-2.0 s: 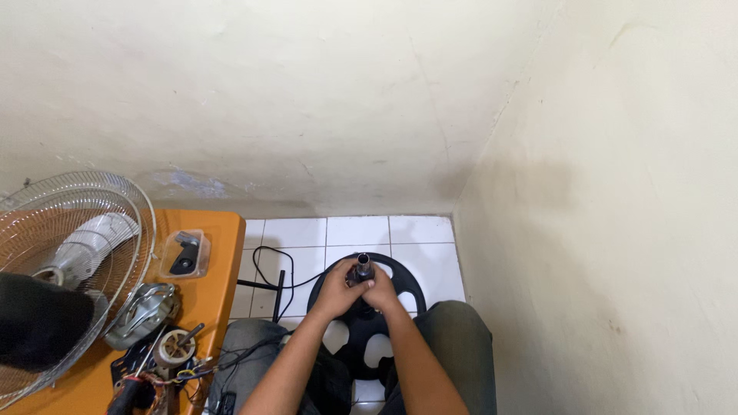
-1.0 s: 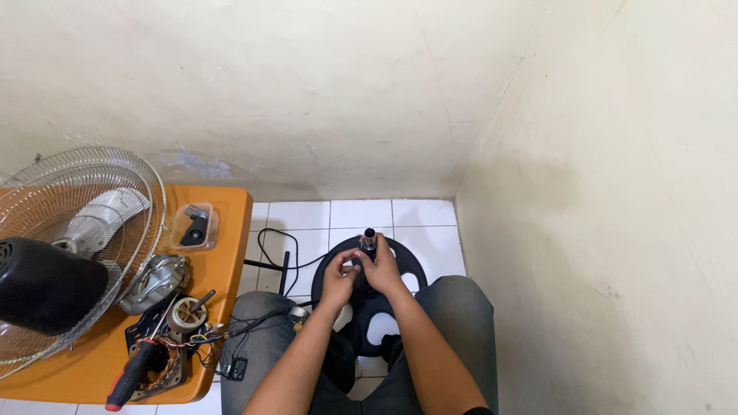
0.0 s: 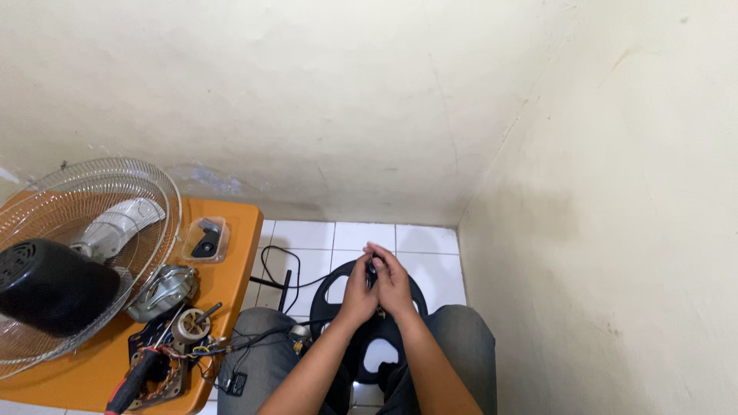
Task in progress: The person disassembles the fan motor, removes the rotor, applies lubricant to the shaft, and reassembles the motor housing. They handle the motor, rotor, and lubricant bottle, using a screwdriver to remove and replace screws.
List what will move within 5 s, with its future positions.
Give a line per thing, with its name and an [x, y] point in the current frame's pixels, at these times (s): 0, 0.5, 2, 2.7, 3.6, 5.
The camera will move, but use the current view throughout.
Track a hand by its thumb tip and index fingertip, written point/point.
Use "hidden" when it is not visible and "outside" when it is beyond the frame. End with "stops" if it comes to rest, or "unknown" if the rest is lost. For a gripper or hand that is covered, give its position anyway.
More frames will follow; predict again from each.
black and red screwdriver: [140, 372] [140, 372] [153, 346] [163, 346] [104, 375] [141, 362]
left hand: [383, 276]/[373, 253] [389, 259]/[392, 252] [132, 366]/[129, 357] [145, 373]/[136, 356] [83, 400]/[72, 384] [120, 380]/[113, 372]
right hand: [374, 259]/[371, 243] [373, 259]/[375, 242] [259, 343]/[255, 318] [202, 359]/[197, 340] [198, 364]/[198, 338] [197, 368]/[197, 345]

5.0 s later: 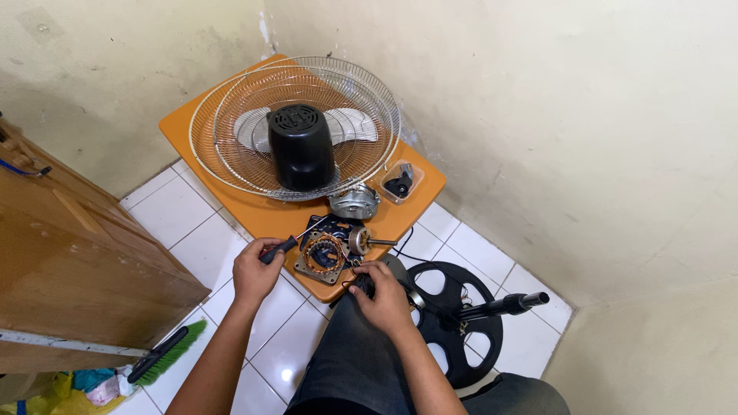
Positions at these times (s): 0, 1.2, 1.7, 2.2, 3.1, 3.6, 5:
black and red screwdriver: [286, 246] [269, 251] [316, 258] [289, 245] [297, 252] [289, 255] [314, 249]
copper-wound motor stator: [323, 256] [323, 256] [323, 256] [323, 256] [328, 259] [324, 264] [389, 270]
left hand: [281, 253]/[277, 242] [264, 263]/[259, 254] [323, 280]/[322, 268] [297, 254]/[296, 247] [315, 263]/[310, 273] [306, 269]/[307, 271] [330, 274]/[304, 236]
right hand: [350, 290]/[356, 271] [378, 280]/[381, 270] [401, 278]/[401, 273] [370, 284]/[377, 269] [334, 294]/[347, 266] [373, 259]/[390, 244] [371, 279]/[396, 252]

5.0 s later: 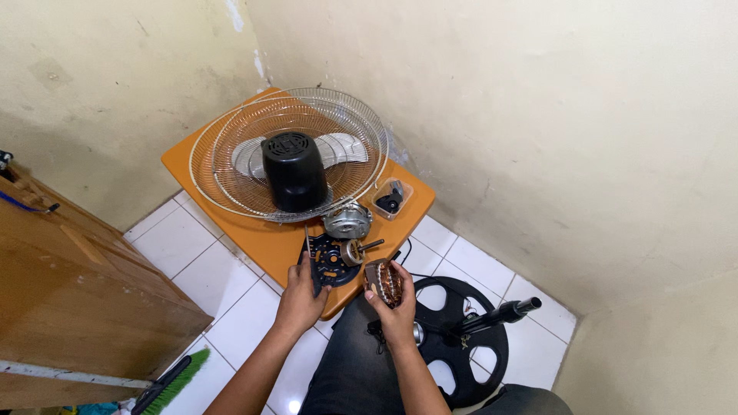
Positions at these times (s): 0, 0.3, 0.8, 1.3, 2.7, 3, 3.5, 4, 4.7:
copper-wound motor stator: [384, 282] [389, 280] [396, 278] [410, 275] [434, 280] [436, 282] [432, 282] [458, 295] [499, 329]
motor rotor with shaft: [353, 251] [353, 251] [353, 251] [353, 251] [362, 255] [362, 254] [359, 254] [426, 302] [475, 326]
left hand: [328, 289]/[301, 253] [333, 287]/[308, 253] [324, 279]/[298, 256] [338, 275]/[331, 258] [364, 269]/[341, 242] [364, 268]/[343, 241] [365, 267]/[344, 240] [418, 317]/[417, 284] [456, 339]/[455, 304]
right hand: [367, 292]/[390, 264] [373, 290]/[396, 264] [380, 288]/[406, 263] [406, 280]/[421, 265] [445, 284]/[435, 269] [445, 284]/[435, 271] [442, 285]/[434, 270] [476, 300]/[464, 281] [514, 340]/[499, 316]

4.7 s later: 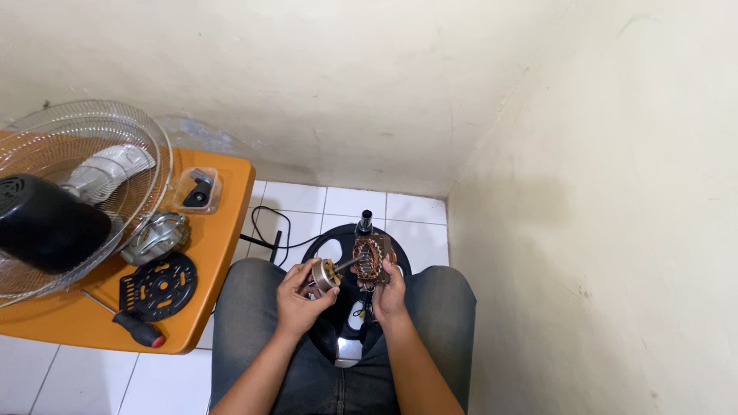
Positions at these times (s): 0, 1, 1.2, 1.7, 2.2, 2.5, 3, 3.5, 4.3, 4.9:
copper-wound motor stator: [371, 258] [369, 268] [368, 267] [366, 267] [367, 264] [363, 265] [374, 273] stops
motor rotor with shaft: [324, 274] [356, 269] [356, 269] [356, 268] [357, 266] [355, 267] [368, 274] stops
left hand: [336, 289]/[323, 260] [362, 295]/[352, 248] [357, 290]/[351, 252] [360, 289]/[353, 254] [349, 276]/[350, 257] [341, 270]/[345, 260] [359, 279]/[365, 269] [368, 279]/[371, 270] [363, 277]/[364, 270] [362, 277]/[364, 269]
right hand: [388, 261]/[372, 247] [391, 259]/[367, 243] [393, 258]/[368, 241] [389, 259]/[368, 246] [387, 258]/[374, 240] [382, 260]/[370, 241] [398, 265]/[368, 250] [405, 261]/[371, 249] [409, 258]/[375, 249] [409, 256]/[375, 247]

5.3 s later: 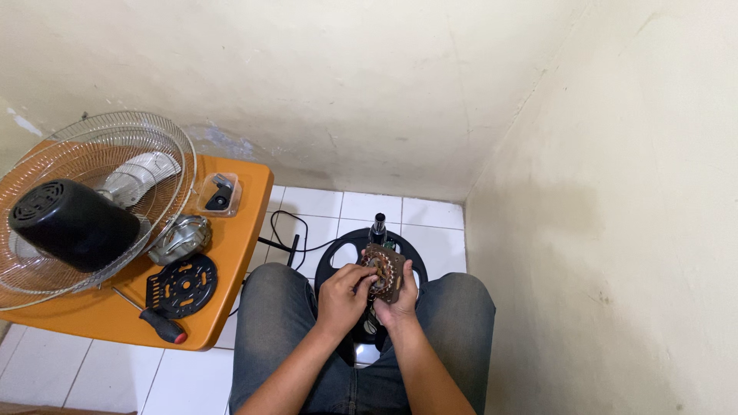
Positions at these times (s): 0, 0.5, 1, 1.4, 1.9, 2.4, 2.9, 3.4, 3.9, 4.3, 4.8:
copper-wound motor stator: [383, 273] [379, 273] [372, 272] [352, 284] [302, 271] [260, 290] [258, 297] [262, 298] [265, 298] [273, 287] [361, 262]
motor rotor with shaft: [376, 273] [372, 274] [365, 271] [344, 286] [296, 273] [252, 292] [250, 300] [255, 300] [259, 300] [268, 289] hidden
silver motor end housing: [179, 239] [179, 239] [179, 239] [179, 239] [179, 239] [179, 239] [179, 239] [184, 238] [182, 245] [202, 243] [324, 246]
left hand: [373, 276]/[373, 270] [365, 277]/[365, 268] [356, 277]/[358, 269] [333, 295]/[333, 285] [219, 292]/[216, 286] [192, 306]/[190, 302] [186, 284]/[185, 277] [186, 259]/[181, 249] [184, 274]/[179, 263] [187, 266]/[185, 255] [296, 259]/[300, 242]
right hand: [414, 258]/[378, 248] [397, 260]/[374, 250] [378, 266]/[366, 255] [361, 269]/[348, 267] [306, 253]/[295, 253] [261, 273]/[254, 271] [256, 282]/[250, 286] [265, 280]/[257, 284] [269, 280]/[261, 282] [285, 268]/[265, 270] [383, 246]/[360, 241]

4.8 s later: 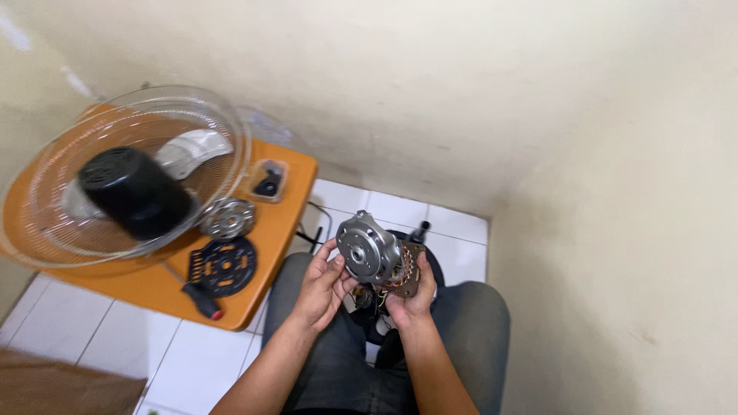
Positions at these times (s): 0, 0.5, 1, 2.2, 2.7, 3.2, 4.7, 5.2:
copper-wound motor stator: [400, 269] [446, 294] [441, 291] [429, 293] [432, 294] [431, 295] [438, 287] [441, 288]
silver motor end housing: [368, 248] [426, 288] [417, 299] [411, 286] [415, 287] [415, 288] [421, 287] [424, 284]
left hand: [340, 257]/[345, 240] [402, 278]/[410, 269] [396, 279]/[402, 273] [425, 322]/[400, 254] [428, 322]/[407, 254] [424, 314]/[395, 259] [413, 299]/[402, 266] [425, 315]/[407, 281]
right hand: [425, 255]/[401, 247] [466, 284]/[439, 268] [456, 287]/[425, 273] [444, 282]/[423, 271] [447, 281]/[424, 271] [446, 283]/[422, 272] [458, 280]/[422, 266] [454, 281]/[431, 268]

